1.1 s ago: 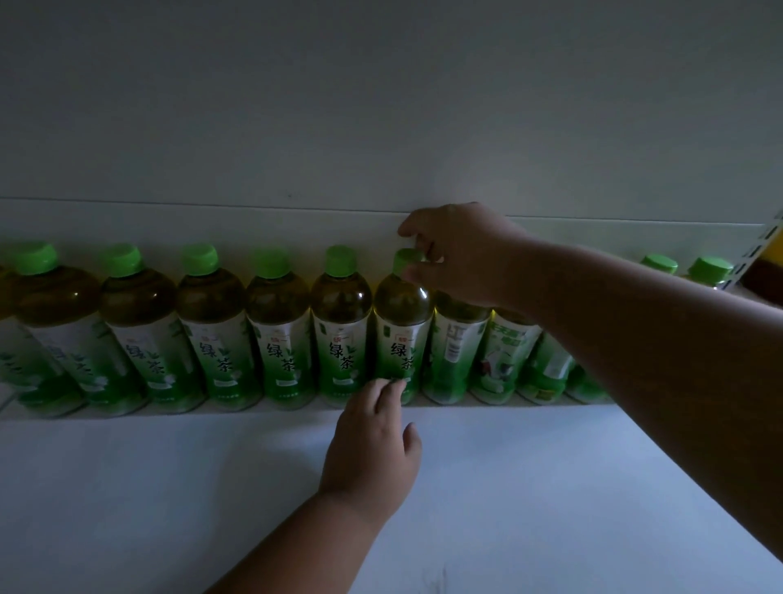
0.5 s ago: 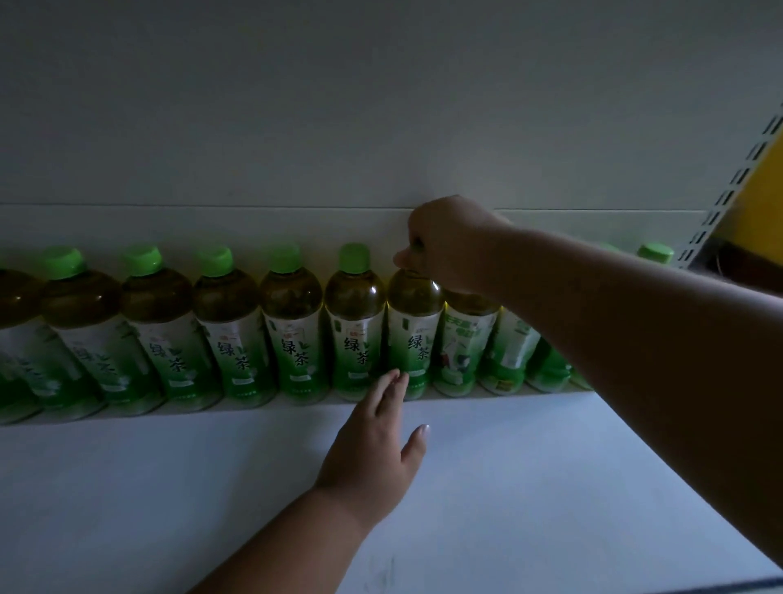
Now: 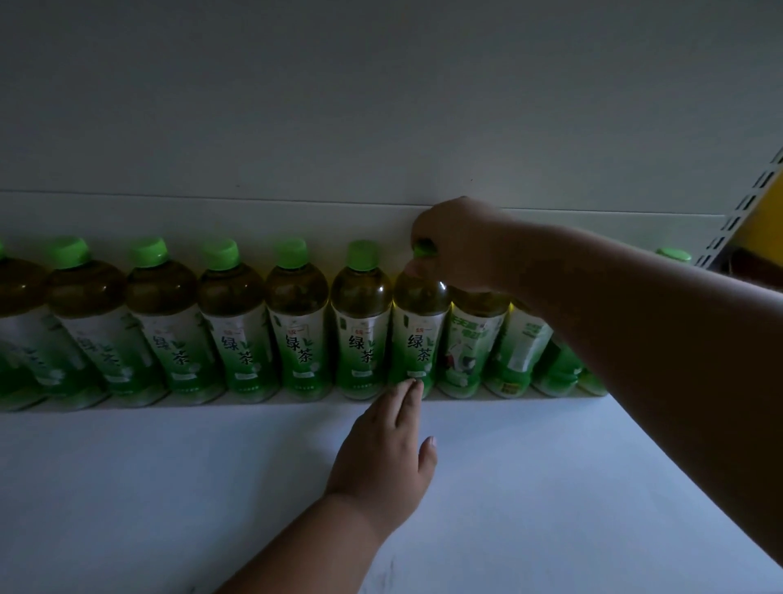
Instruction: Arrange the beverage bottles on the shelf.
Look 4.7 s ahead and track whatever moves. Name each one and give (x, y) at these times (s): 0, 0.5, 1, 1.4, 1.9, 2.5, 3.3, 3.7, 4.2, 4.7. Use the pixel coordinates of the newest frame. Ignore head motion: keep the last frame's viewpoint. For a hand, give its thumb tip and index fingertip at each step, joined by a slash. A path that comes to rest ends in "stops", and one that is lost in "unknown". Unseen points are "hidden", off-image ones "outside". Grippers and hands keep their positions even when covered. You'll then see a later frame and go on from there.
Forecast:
green tea bottle: (521, 344) (521, 344) (521, 344) (521, 344) (521, 344) (521, 344) (525, 324) stops
left hand: (430, 442)/(417, 395) (427, 445)/(411, 404) (500, 439)/(488, 388) (492, 447)/(488, 402) (491, 459)/(470, 412) (494, 464)/(476, 422) (577, 474)/(511, 392) (565, 465)/(521, 391) (557, 458)/(504, 388) (559, 460)/(508, 386)
right hand: (403, 262)/(421, 253) (428, 252)/(431, 223) (490, 264)/(460, 244) (460, 251)/(486, 249) (473, 265)/(491, 253) (503, 258)/(500, 231) (530, 256)/(544, 248) (523, 258)/(550, 248) (527, 261)/(541, 250) (527, 266)/(545, 255)

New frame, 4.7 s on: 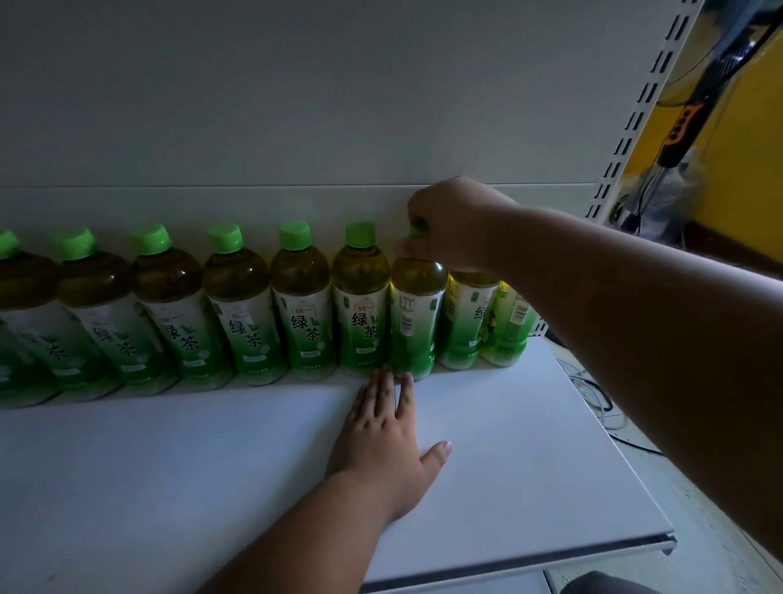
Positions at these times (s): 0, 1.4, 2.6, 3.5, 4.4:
green tea bottle: (510, 322) (510, 322) (510, 322) (519, 295) (517, 296)
left hand: (444, 429)/(401, 361) (444, 426)/(401, 357) (485, 421)/(461, 358) (545, 424)/(521, 352) (532, 415)/(507, 348)
right hand: (396, 241)/(419, 230) (409, 242)/(398, 223) (473, 238)/(460, 215) (511, 232)/(525, 226) (516, 237)/(530, 212)

